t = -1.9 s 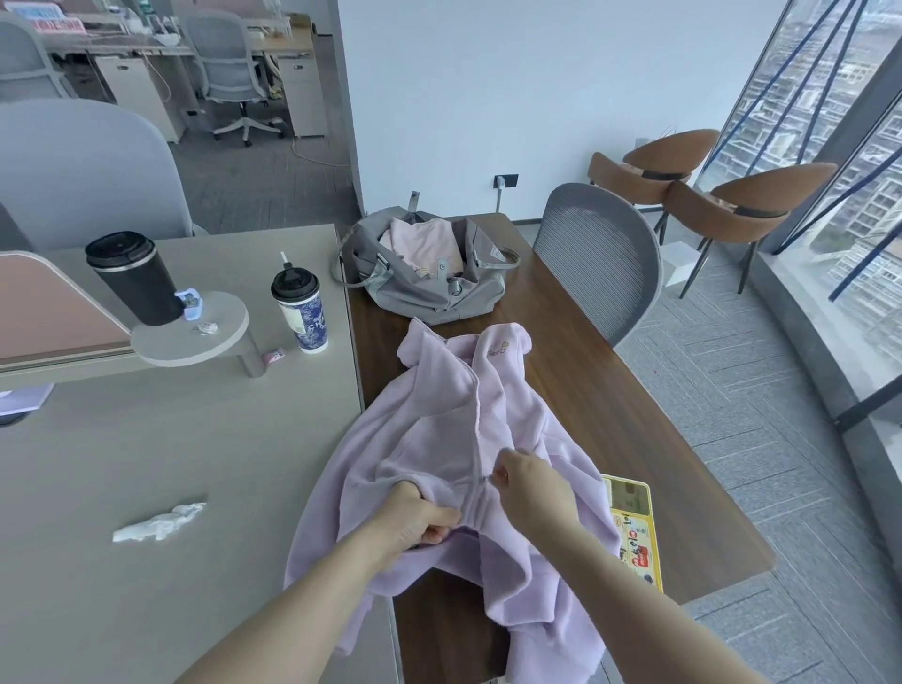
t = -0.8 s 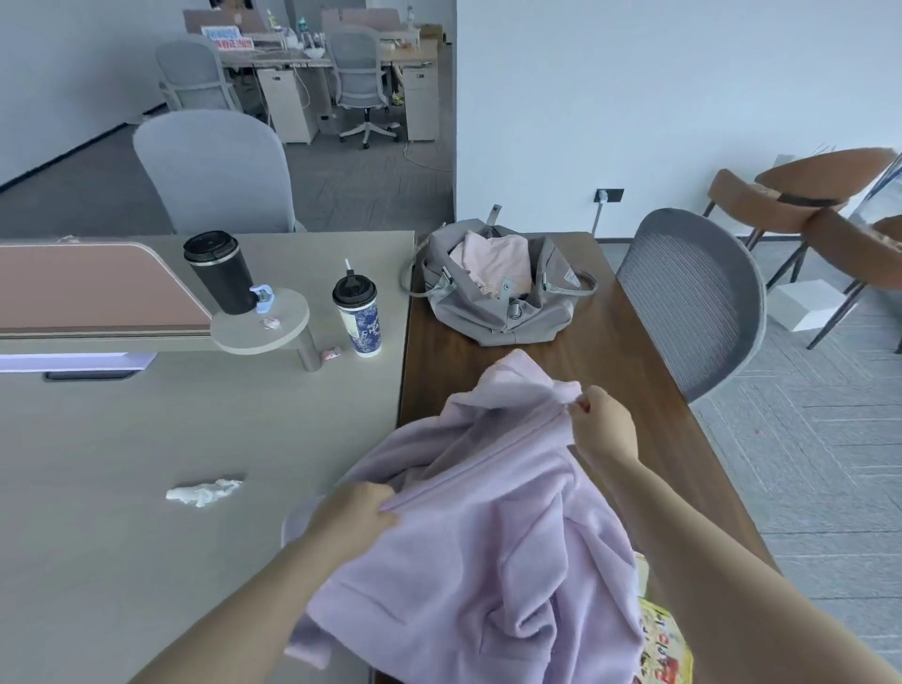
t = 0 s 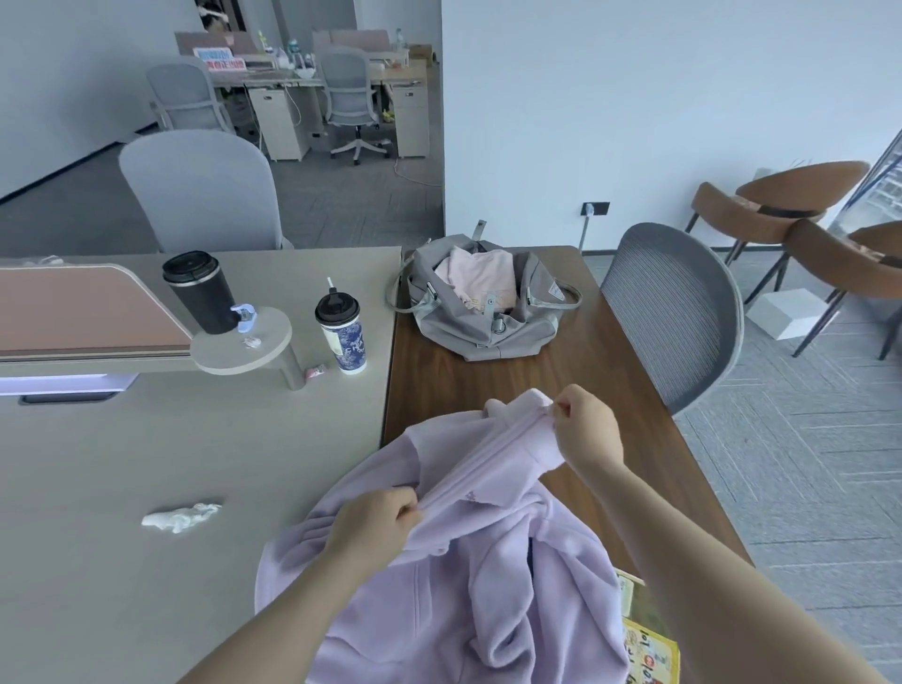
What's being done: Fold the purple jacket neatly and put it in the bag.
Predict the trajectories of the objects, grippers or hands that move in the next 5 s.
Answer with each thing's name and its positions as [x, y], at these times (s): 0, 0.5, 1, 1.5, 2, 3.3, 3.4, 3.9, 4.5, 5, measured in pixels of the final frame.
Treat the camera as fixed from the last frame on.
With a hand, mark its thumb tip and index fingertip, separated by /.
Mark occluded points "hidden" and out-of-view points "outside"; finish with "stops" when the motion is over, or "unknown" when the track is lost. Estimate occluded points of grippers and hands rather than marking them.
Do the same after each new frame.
purple fleece jacket: [458, 557] [466, 558] [449, 561] [440, 562] [435, 530] [392, 573] [386, 614] hidden hidden hidden
left hand: [409, 507]/[388, 520] [458, 428]/[485, 363] [449, 414]/[437, 405] [423, 465]/[427, 431] [406, 408]/[396, 383] [343, 340]/[325, 336] [329, 340]/[312, 356] unknown
right hand: [563, 406]/[560, 416] [509, 422]/[506, 430] [527, 443]/[530, 424] [528, 427]/[550, 411] [547, 426]/[536, 412] [587, 433]/[609, 401] [649, 434]/[656, 383] unknown

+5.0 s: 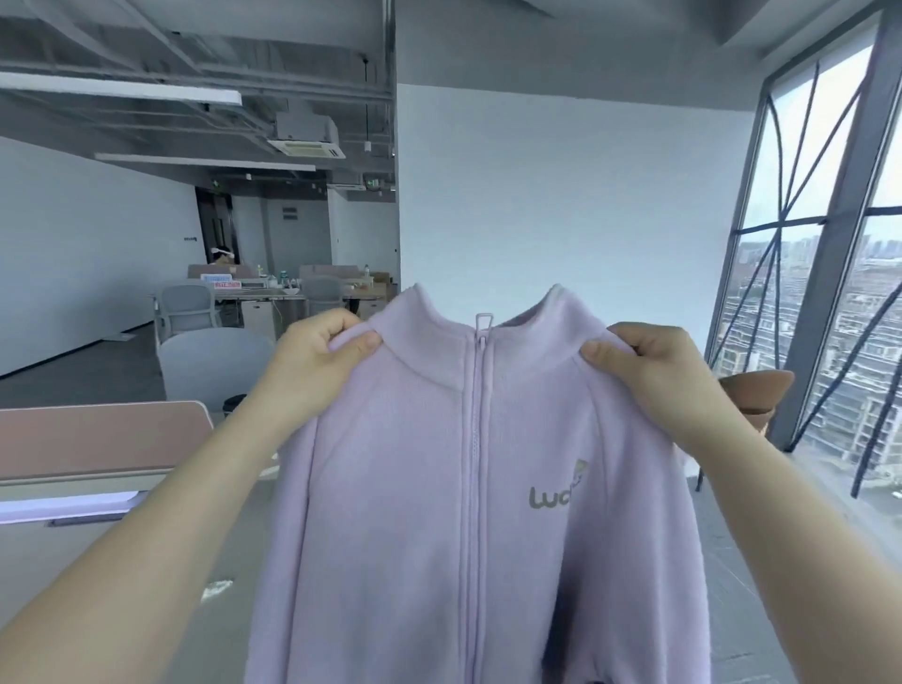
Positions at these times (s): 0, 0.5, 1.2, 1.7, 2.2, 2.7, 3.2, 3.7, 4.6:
purple fleece jacket: [479, 515] [478, 523] [469, 522] [458, 537] [487, 517] [468, 518] [428, 520] [414, 543] [415, 562]
left hand: [374, 334]/[365, 349] [399, 375]/[397, 390] [448, 373]/[455, 389] [444, 381]/[448, 399] [457, 361]/[450, 366] [470, 393]/[472, 368] [417, 378]/[409, 355] [358, 354]/[349, 344] [303, 354]/[289, 353]
right hand: [584, 341]/[612, 374] [535, 379]/[532, 399] [472, 381]/[468, 412] [444, 414]/[463, 431] [510, 399]/[499, 398] [506, 426]/[498, 401] [468, 465]/[486, 476] [478, 472]/[506, 510] [487, 473]/[514, 498]

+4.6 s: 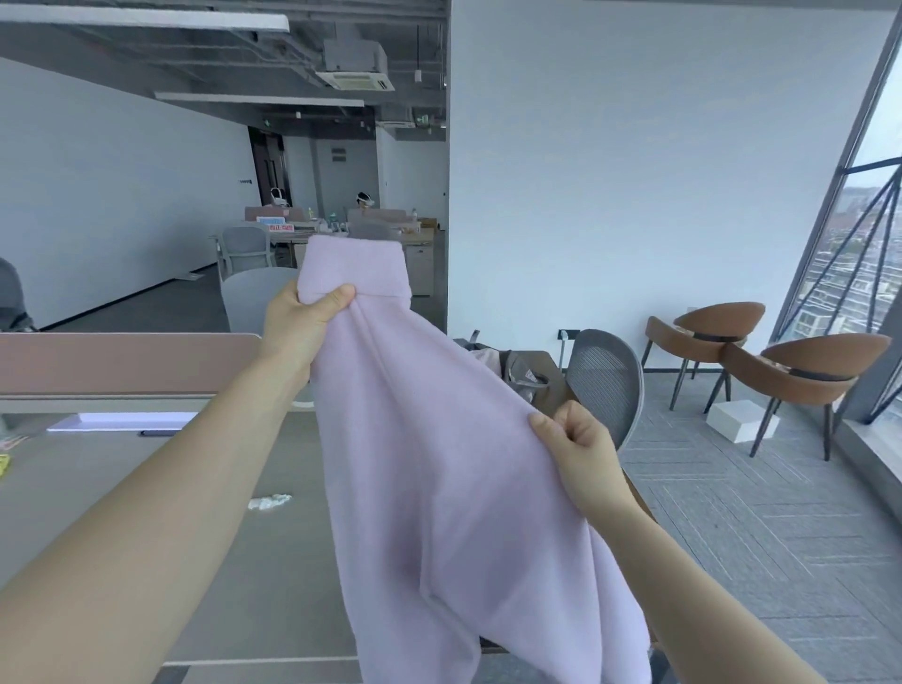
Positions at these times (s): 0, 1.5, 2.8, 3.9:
purple fleece jacket: [458, 494] [498, 433] [406, 488] [404, 504]
left hand: [351, 284]/[338, 284] [408, 333]/[399, 343] [301, 511]/[305, 513] [387, 455]/[384, 441]
right hand: [535, 415]/[562, 442] [537, 360]/[535, 363] [374, 423]/[390, 421] [469, 454]/[487, 452]

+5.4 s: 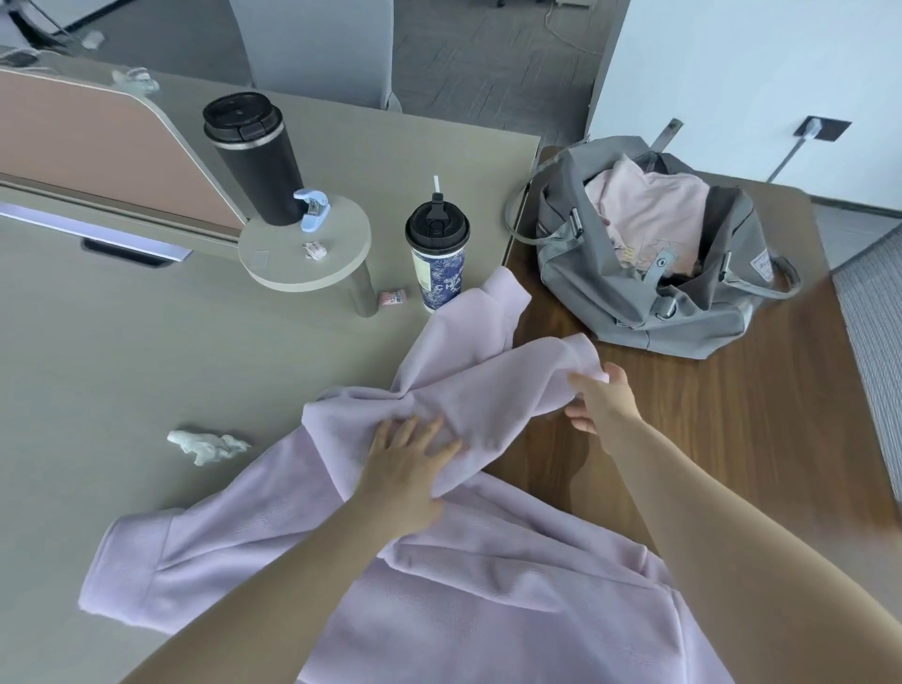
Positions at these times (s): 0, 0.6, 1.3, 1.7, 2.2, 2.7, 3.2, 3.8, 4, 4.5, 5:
purple fleece jacket: [444, 550] [427, 578] [446, 614] [441, 575] [433, 558] [428, 573] [416, 570] [419, 609] [418, 651] [416, 629] [410, 595]
left hand: [443, 492]/[459, 434] [474, 608]/[487, 554] [608, 617]/[577, 605] [630, 541]/[623, 546] [593, 525]/[577, 513] [549, 575]/[552, 536] [513, 615]/[515, 571] [264, 675]/[272, 572] outside/[252, 627] outside/[329, 592] [358, 469]/[353, 449]
right hand: [575, 373]/[605, 361] [641, 608]/[646, 589] outside/[676, 664] outside outside [682, 678]/[692, 662] outside outside outside [547, 572]/[553, 544] [528, 390]/[541, 414]

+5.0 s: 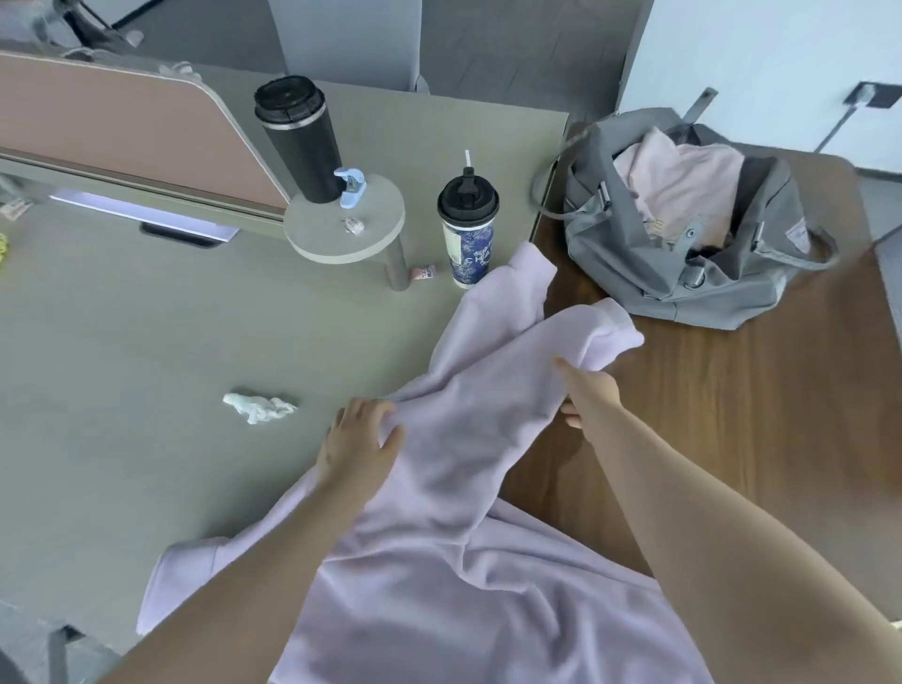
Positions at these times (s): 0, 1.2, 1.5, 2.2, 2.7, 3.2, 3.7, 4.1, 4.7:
purple fleece jacket: [444, 543] [441, 514] [448, 516] [476, 581] [475, 644] [472, 621] [464, 627] [460, 611] [455, 661]
left hand: [395, 428]/[390, 411] [455, 375]/[438, 373] [421, 383]/[407, 382] [407, 386]/[424, 400] [453, 414]/[454, 448] [458, 488]/[440, 448] [425, 567]/[427, 506] [540, 663]/[559, 621] outside
right hand: [555, 358]/[567, 383] [538, 295]/[544, 288] [586, 286]/[587, 273] [652, 373]/[627, 329] [668, 666]/[623, 667] [683, 650]/[686, 656] outside/[692, 680] outside outside/[714, 645]

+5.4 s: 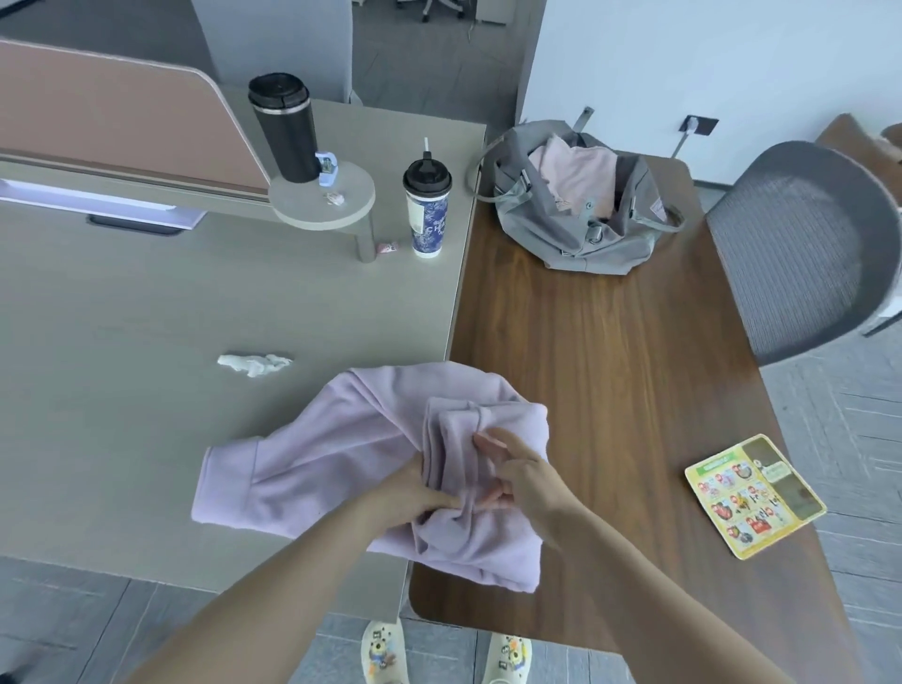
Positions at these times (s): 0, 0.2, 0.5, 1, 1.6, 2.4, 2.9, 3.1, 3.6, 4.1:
purple fleece jacket: [402, 465] [403, 462] [410, 465] [392, 463] [295, 447] [308, 437] [444, 391] [466, 365] [495, 337] [494, 336]
left hand: [462, 505]/[455, 462] [444, 499]/[436, 444] [438, 489]/[452, 468] [438, 448]/[410, 461] [245, 474]/[248, 465] [255, 470]/[270, 447] [417, 396]/[402, 378] [437, 376]/[431, 377] [488, 323]/[437, 316] [487, 327]/[457, 324]
right hand: [505, 470]/[479, 433] [529, 458]/[553, 425] [499, 463]/[507, 462] [465, 436]/[479, 421] [283, 446]/[237, 423] [326, 445]/[374, 403] [460, 403]/[498, 374] [500, 363]/[515, 344] [583, 243]/[599, 222] [604, 268]/[601, 272]

